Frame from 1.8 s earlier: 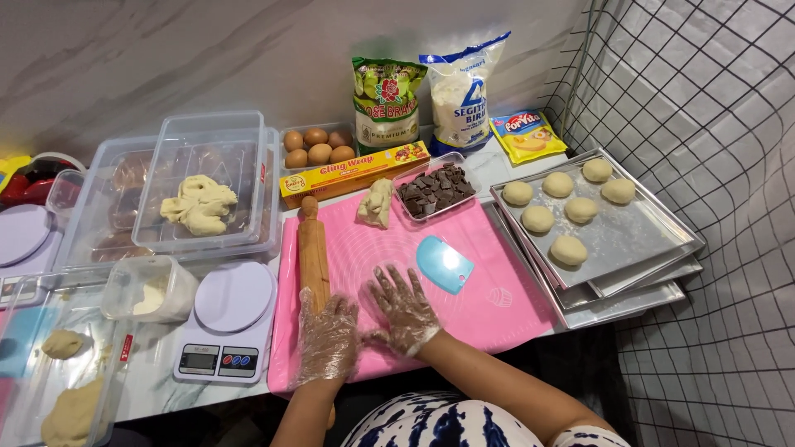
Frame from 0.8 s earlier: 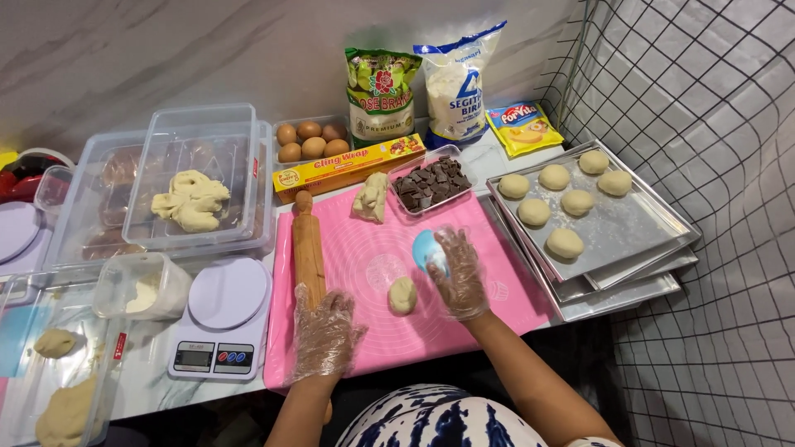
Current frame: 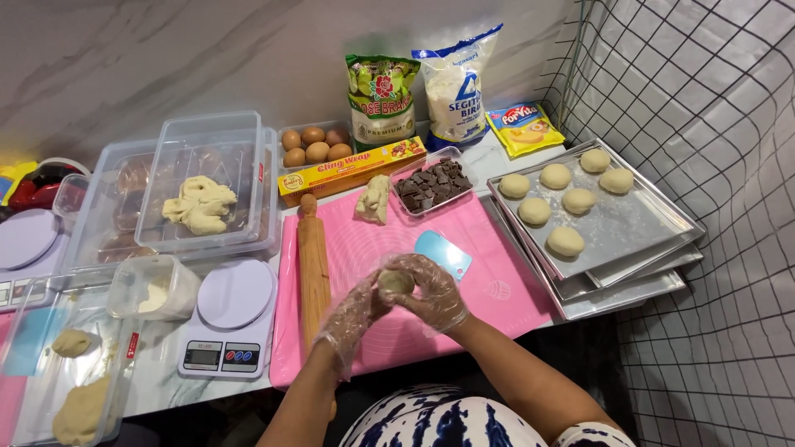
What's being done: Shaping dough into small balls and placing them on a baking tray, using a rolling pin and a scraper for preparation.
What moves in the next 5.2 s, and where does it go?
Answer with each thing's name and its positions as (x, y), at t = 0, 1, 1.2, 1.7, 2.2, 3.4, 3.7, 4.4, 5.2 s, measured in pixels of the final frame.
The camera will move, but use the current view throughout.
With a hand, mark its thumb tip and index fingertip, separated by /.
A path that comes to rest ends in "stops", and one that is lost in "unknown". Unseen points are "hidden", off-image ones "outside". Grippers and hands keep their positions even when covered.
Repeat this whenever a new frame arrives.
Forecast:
small dough piece: (395, 283) (407, 293) hidden hidden hidden (404, 296) stops
wooden rolling pin: (316, 298) (316, 298) (316, 298) (316, 298) (316, 298) (313, 298) (320, 297) (370, 305) (376, 312)
left hand: (375, 295)/(372, 279) (360, 290)/(350, 291) (361, 294)/(352, 294) (352, 304)/(353, 286) (353, 302)/(350, 303) (336, 328)/(289, 282) (335, 343)/(290, 294) (373, 349)/(357, 325) (380, 340)/(359, 299)
right hand: (382, 297)/(385, 265) (394, 281)/(397, 250) (369, 292)/(374, 251) (348, 325)/(348, 272) (354, 307)/(344, 261) (461, 261)/(496, 279) (489, 282)/(486, 248) (376, 267)/(365, 248) (409, 295)/(399, 265)

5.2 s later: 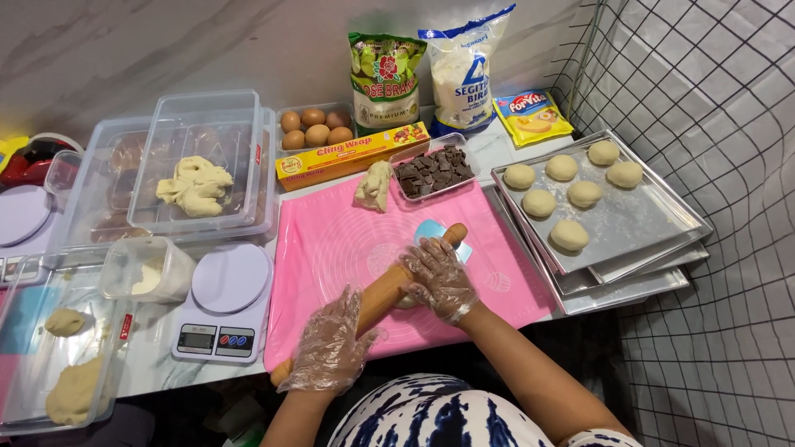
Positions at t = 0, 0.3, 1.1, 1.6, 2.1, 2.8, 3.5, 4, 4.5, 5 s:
wooden rolling pin: (374, 302) (380, 307) (391, 321) (382, 305) (372, 289) (370, 284) (389, 309) (396, 326) (386, 303) (371, 279)
left hand: (377, 330)/(357, 288) (363, 337)/(362, 302) (401, 307)/(374, 273) (380, 328)/(365, 287) (363, 278)/(342, 249) (363, 269)/(337, 239) (393, 335)/(370, 292) (397, 375)/(383, 332) (382, 327)/(365, 281) (355, 256)/(326, 229)
right hand: (407, 285)/(399, 254) (415, 296)/(413, 264) (463, 319)/(462, 276) (417, 294)/(414, 266) (393, 271)/(395, 243) (387, 265)/(389, 232) (413, 314)/(424, 275) (434, 341)/(442, 308) (415, 302)/(417, 268) (387, 258)/(391, 226)

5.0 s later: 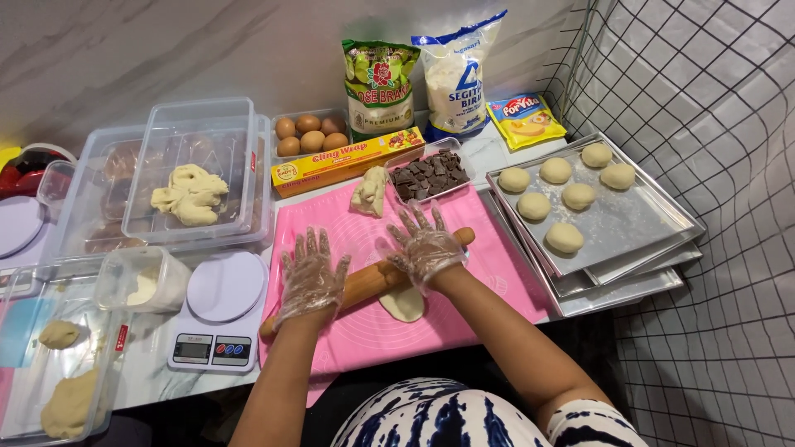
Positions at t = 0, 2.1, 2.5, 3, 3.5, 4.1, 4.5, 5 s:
wooden rolling pin: (369, 282) (310, 304) (310, 301) stops
small bunch of dark chocolate pieces: hidden hidden hidden hidden (409, 184) (396, 285) (399, 285) (402, 289)
left hand: (352, 260)/(323, 232) (331, 336)/(318, 298) (332, 305)/(324, 288) (327, 276)/(303, 266) (330, 267)/(296, 267) (332, 276)/(310, 283) (323, 286)/(321, 280) (328, 279)/(323, 280)
right hand: (385, 261)/(388, 229) (408, 193)/(413, 176) (398, 196)/(409, 175) (405, 190)/(415, 176) (399, 193)/(403, 183) (403, 288)/(400, 276) (410, 284)/(403, 278) (406, 304)/(403, 296)

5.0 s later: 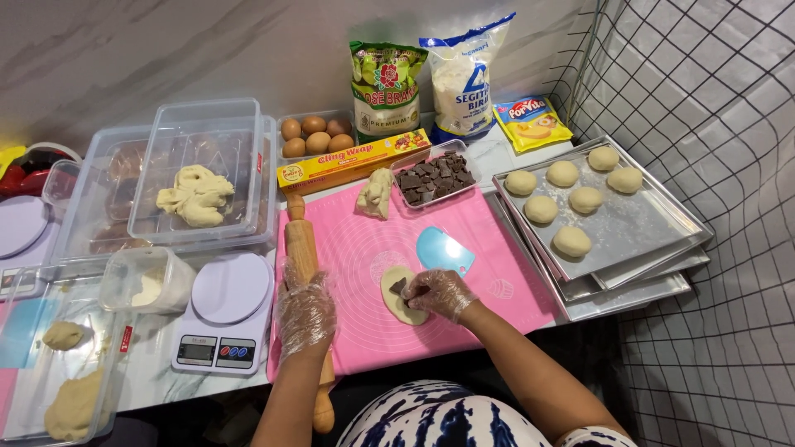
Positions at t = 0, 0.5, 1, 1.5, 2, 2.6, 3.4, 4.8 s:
left hand: (330, 280)/(325, 280) (326, 289)/(326, 288) (325, 290)/(325, 274) (332, 273)/(319, 272) (329, 280)/(325, 280) (327, 283)/(324, 280) (328, 284)/(324, 285) (390, 283)/(391, 276)
right hand: (407, 305)/(405, 297) (406, 298)/(406, 288) (410, 288)/(393, 290) (397, 311)/(390, 289) (404, 308)/(397, 284) (406, 310)/(394, 290) (394, 302)/(389, 280) (395, 274)/(394, 269)

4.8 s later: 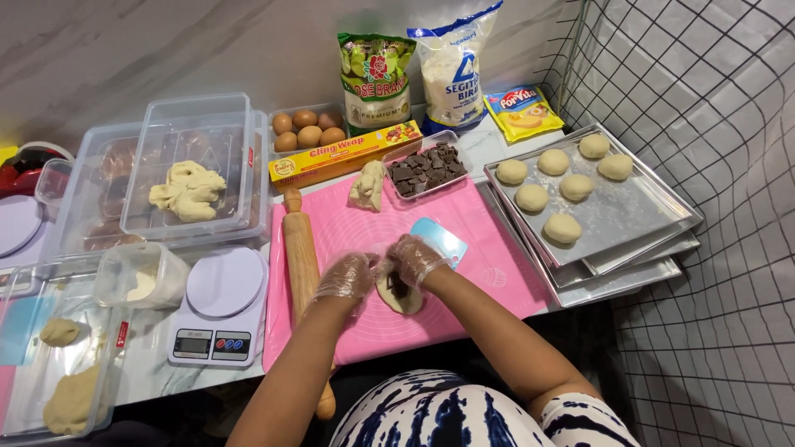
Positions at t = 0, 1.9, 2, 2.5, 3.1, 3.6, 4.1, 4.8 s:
left hand: (388, 275)/(389, 269) (395, 284)/(393, 283) (392, 282)/(392, 280) (402, 276)/(395, 290) (406, 282)/(399, 285) (404, 302)/(397, 296) (403, 299)/(400, 293) (409, 295)/(406, 292)
right hand: (394, 268)/(392, 263) (405, 270)/(410, 270) (406, 278)/(405, 276) (426, 272)/(415, 272) (417, 284)/(417, 270) (416, 278)/(419, 264) (393, 301)/(395, 297) (411, 296)/(416, 294)

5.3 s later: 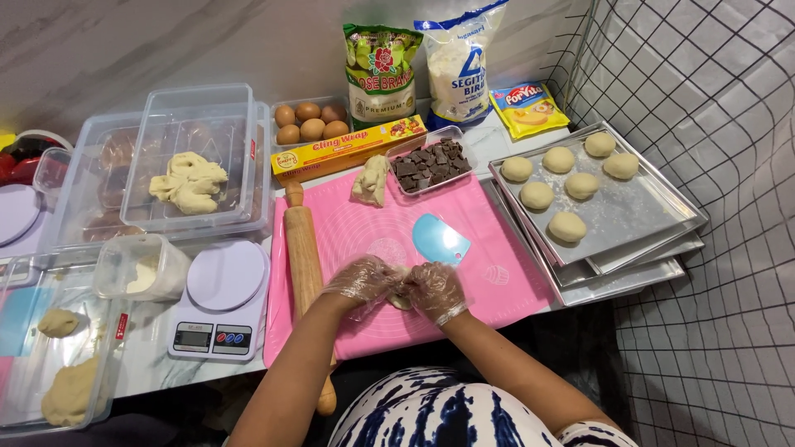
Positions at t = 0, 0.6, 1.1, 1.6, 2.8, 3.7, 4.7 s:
small dough piece: (400, 288) (403, 288) (396, 285) (398, 283) (395, 275) (393, 275) (399, 271)
left hand: (404, 289)/(402, 289) (402, 284)/(397, 284) (395, 272)/(392, 280) (405, 276)/(393, 286) (390, 272)/(375, 283) (394, 288)/(385, 276) (391, 293)/(393, 283)
right hand: (406, 290)/(410, 284) (411, 291)/(411, 290) (402, 279)/(408, 281) (386, 300)/(392, 297) (376, 284)/(375, 289) (393, 281)/(393, 279) (398, 287)/(405, 280)

